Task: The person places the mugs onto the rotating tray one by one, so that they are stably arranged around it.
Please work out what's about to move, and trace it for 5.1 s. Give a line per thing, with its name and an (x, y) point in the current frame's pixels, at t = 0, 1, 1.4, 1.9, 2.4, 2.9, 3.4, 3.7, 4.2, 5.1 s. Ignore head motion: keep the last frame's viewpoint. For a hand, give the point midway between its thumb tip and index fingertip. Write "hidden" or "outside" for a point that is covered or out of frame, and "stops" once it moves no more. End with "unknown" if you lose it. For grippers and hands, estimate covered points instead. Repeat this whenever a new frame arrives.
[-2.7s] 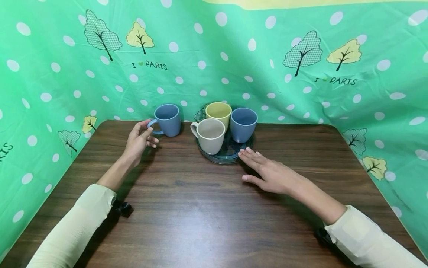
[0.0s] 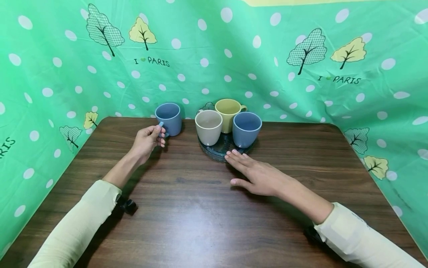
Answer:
blue mug: (169, 119) (170, 120) (169, 120) (169, 120) (170, 120) (172, 122) (175, 126) (177, 129) (185, 133) (196, 135)
left hand: (169, 129) (168, 129) (166, 130) (164, 131) (164, 133) (165, 136) (165, 141) (166, 145) (173, 149) (184, 151)

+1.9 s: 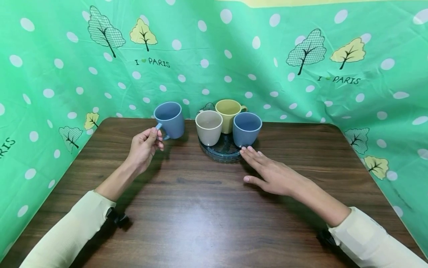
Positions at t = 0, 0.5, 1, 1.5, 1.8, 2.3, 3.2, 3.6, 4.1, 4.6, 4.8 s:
blue mug: (170, 121) (170, 121) (173, 122) (175, 127) (178, 129) (185, 133) (197, 135) (202, 137) (211, 137) (217, 136) (219, 136)
left hand: (165, 132) (164, 133) (165, 136) (166, 141) (167, 145) (173, 149) (184, 151) (189, 151) (196, 151) (203, 149) (205, 148)

